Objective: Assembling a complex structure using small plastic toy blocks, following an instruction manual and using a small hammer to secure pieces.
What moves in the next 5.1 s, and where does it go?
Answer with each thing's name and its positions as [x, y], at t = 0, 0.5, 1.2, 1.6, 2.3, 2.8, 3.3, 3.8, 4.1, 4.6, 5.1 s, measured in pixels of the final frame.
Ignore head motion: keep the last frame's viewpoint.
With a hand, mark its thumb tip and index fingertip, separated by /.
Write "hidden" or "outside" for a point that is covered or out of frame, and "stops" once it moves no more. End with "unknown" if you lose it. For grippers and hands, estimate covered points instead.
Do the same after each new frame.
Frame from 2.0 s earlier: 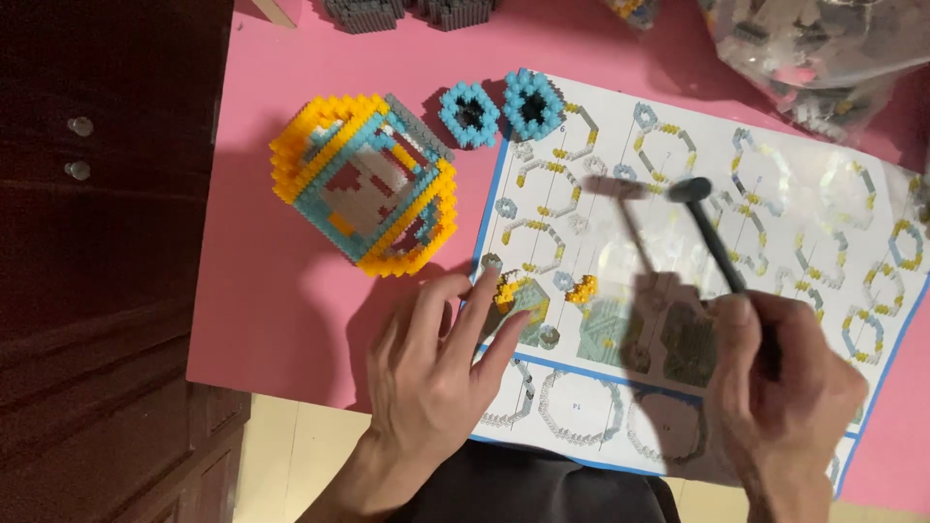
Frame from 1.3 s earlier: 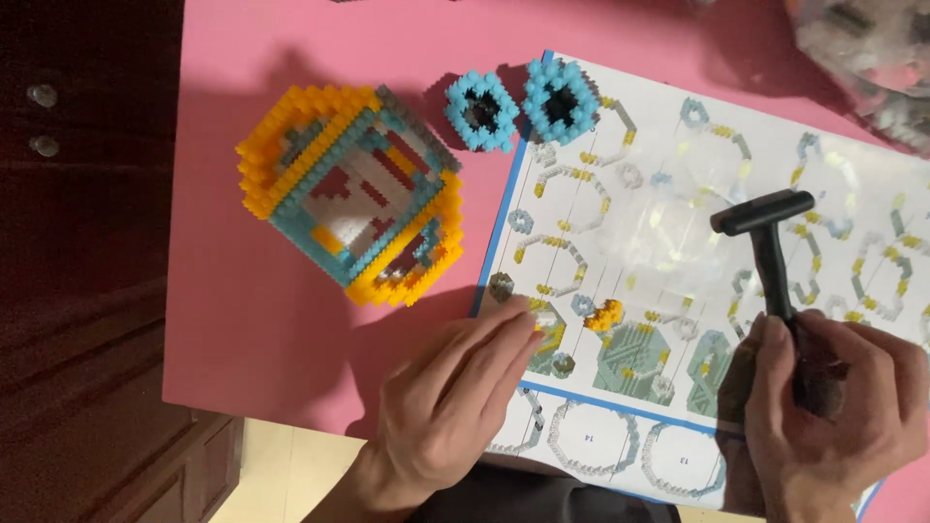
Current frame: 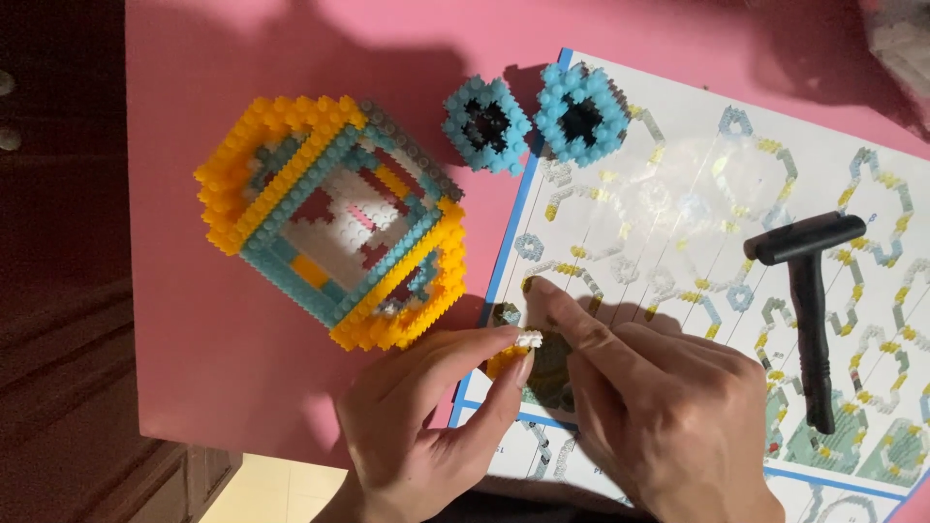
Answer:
yellow and white block assembly: [513, 350] [507, 347] [489, 295] [477, 274] [476, 275] [492, 353] [484, 396] [484, 375] [490, 361] [506, 349] [516, 357]
small white block: hidden hidden hidden hidden hidden hidden [702, 354] [647, 349] [622, 346] [579, 342] [597, 361]
left hand: [524, 361]/[495, 334] [517, 359]/[495, 323] [494, 309]/[483, 280] [485, 285]/[469, 256] [477, 287]/[466, 265] [500, 361]/[484, 339] [477, 412]/[487, 370] [476, 387]/[487, 345] [487, 384]/[495, 338] [493, 377]/[511, 328] [508, 379]/[522, 334]
right hand: [576, 336]/[544, 278] [614, 365]/[599, 296] unknown

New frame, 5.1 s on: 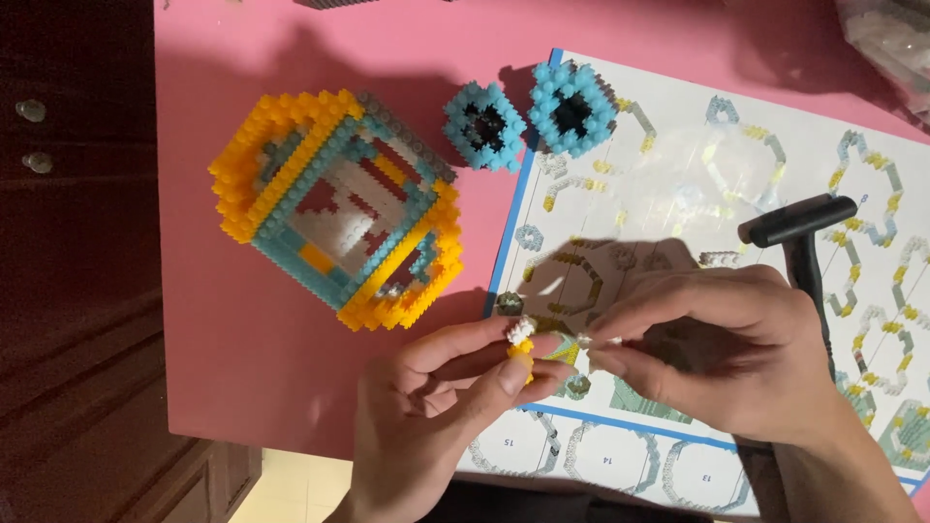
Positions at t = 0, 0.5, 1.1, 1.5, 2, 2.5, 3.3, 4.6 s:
yellow and white block assembly: [520, 341] [518, 348] [526, 347] [528, 343] [557, 363] [570, 373] [573, 376] [571, 383]
small white block: [599, 343] [597, 369] [606, 373] [603, 364] [575, 356] [578, 363] [580, 367] [576, 372]
left hand: [512, 362]/[525, 321] [506, 364]/[520, 329] [515, 367]/[529, 332] [521, 356]/[544, 330] [547, 378]/[577, 353] [562, 384]/[585, 371] [563, 386]/[589, 372] [562, 397]/[584, 372]
right hand: [615, 359]/[608, 331] [613, 388]/[604, 358] [621, 389]/[615, 364] [623, 381]/[617, 355] [613, 360]/[591, 329] [617, 368]/[595, 348] [618, 366]/[600, 355] [617, 380]/[598, 358]

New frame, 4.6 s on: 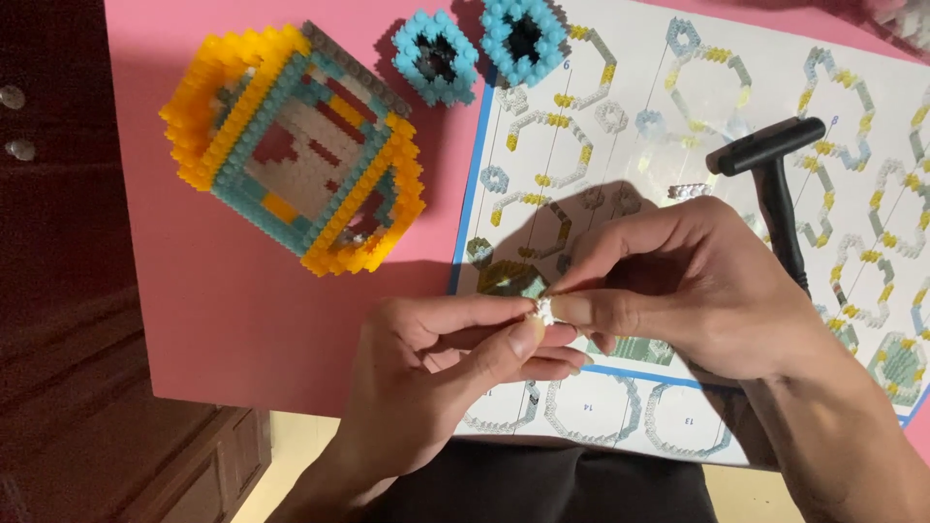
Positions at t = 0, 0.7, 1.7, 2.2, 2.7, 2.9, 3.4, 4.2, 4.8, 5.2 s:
small black hammer: [779, 215] [779, 215] [779, 215] [685, 292] [602, 303] [623, 306] [601, 309] [785, 215] [854, 194] [836, 198]
yellow and white block assembly: [536, 314] [535, 312] [510, 303] [511, 285] [508, 289] [510, 287] [507, 288] [515, 297] [518, 314] [539, 310]
small white block: [687, 190] [687, 190] [687, 190] [687, 190] [687, 190] [687, 190] [687, 190] [687, 190] [687, 190] [656, 223]
left hand: [525, 325]/[551, 305] [517, 322]/[549, 305] [509, 342]/[479, 302] [513, 352]/[498, 306] [513, 354]/[498, 306] [513, 354]/[498, 305] [507, 354]/[496, 307] [510, 358]/[495, 316] [534, 310]/[506, 258] [538, 333]/[524, 286]
right hand: [585, 312]/[567, 294] [570, 299]/[552, 293] [792, 369]/[829, 318] [774, 370]/[766, 394] [668, 361]/[688, 418] [704, 366]/[700, 433] [675, 372]/[672, 406] [836, 307]/[826, 349] outside [719, 248]/[738, 216]

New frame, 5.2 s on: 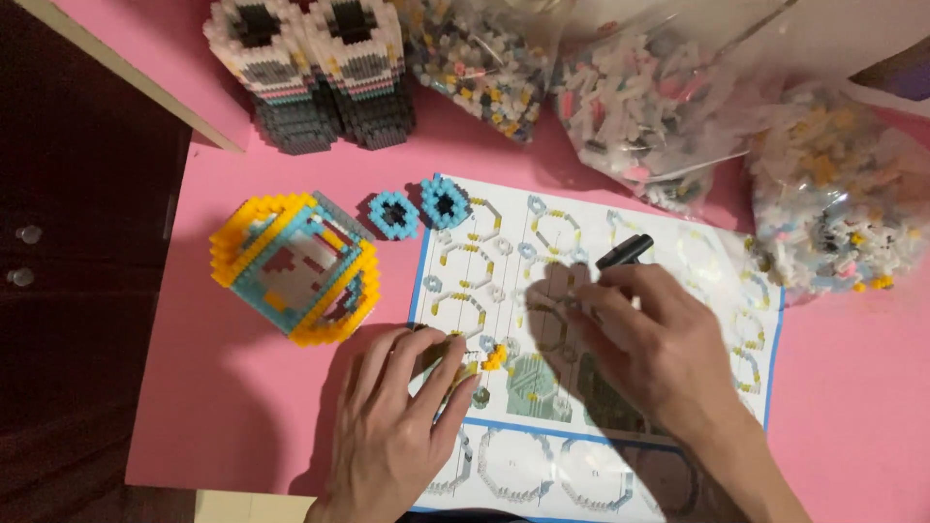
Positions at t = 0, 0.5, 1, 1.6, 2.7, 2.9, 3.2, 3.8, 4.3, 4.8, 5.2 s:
yellow and white block assembly: [468, 363] [450, 386] [436, 381] [438, 375] [449, 402] [449, 405] [449, 407] [446, 410] [443, 415] [444, 414] [453, 380]
small white block: [540, 314] [528, 336] [504, 354] [496, 346] [490, 381] [491, 382] [493, 383] [488, 386] [479, 387] [475, 385] [475, 366]
left hand: [469, 382]/[457, 345] [445, 404]/[440, 378] [433, 383]/[450, 363] [437, 375]/[452, 355] [450, 377]/[471, 370] [450, 380]/[473, 372] [452, 380]/[472, 373] [447, 384]/[468, 376] [448, 388]/[467, 383] [450, 385]/[469, 381] [476, 397]/[460, 352]
right hand: [581, 319]/[584, 297] [535, 348]/[538, 325] [509, 366]/[504, 346] [504, 347]/[497, 334] [505, 368]/[491, 357] [506, 368]/[492, 357] [506, 368]/[493, 358] [505, 373]/[485, 359] [498, 377]/[481, 371] [490, 375]/[475, 371] [511, 362]/[497, 348]

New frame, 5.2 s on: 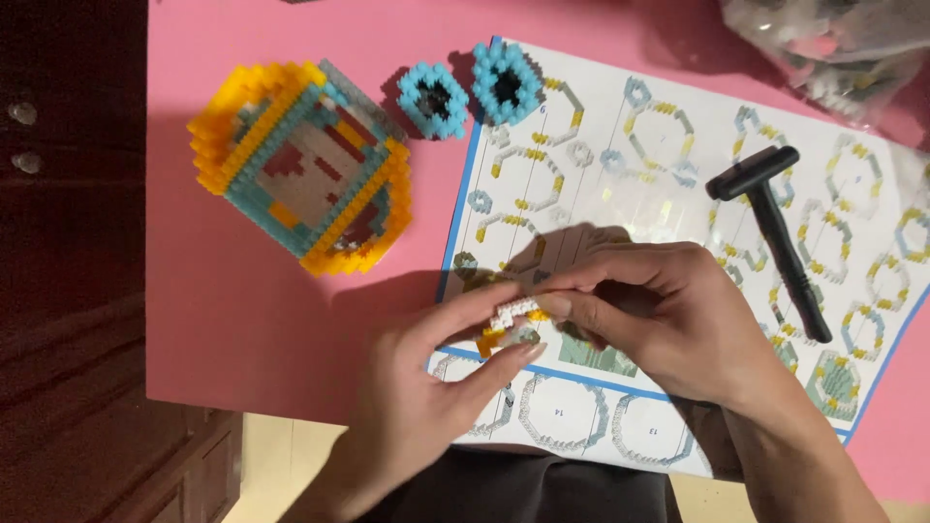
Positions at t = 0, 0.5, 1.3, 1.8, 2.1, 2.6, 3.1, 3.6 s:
small black hammer: [775, 232] [775, 232] [579, 327] [584, 302] [553, 339] [652, 269] [776, 263] [738, 247]
yellow and white block assembly: [496, 327] [476, 299] [474, 293] [471, 293] [467, 294] [470, 301] [461, 330] [461, 325]
small white block: [520, 308] [503, 278] [500, 274] [490, 277] [496, 275] [501, 287] [492, 311] [482, 297]
left hand: [524, 353]/[506, 295] [504, 307]/[471, 282] [496, 372]/[448, 294] [490, 365]/[447, 291] [487, 367]/[447, 294] [488, 371]/[448, 306] [477, 357]/[438, 344] [491, 365]/[440, 343]
right hand: [567, 309]/[551, 290] [811, 302]/[845, 267] [624, 379]/[636, 361] [628, 352]/[642, 351] [593, 376]/[614, 377] [688, 335]/[704, 334] [796, 322]/[817, 322] [696, 310]/[706, 286]

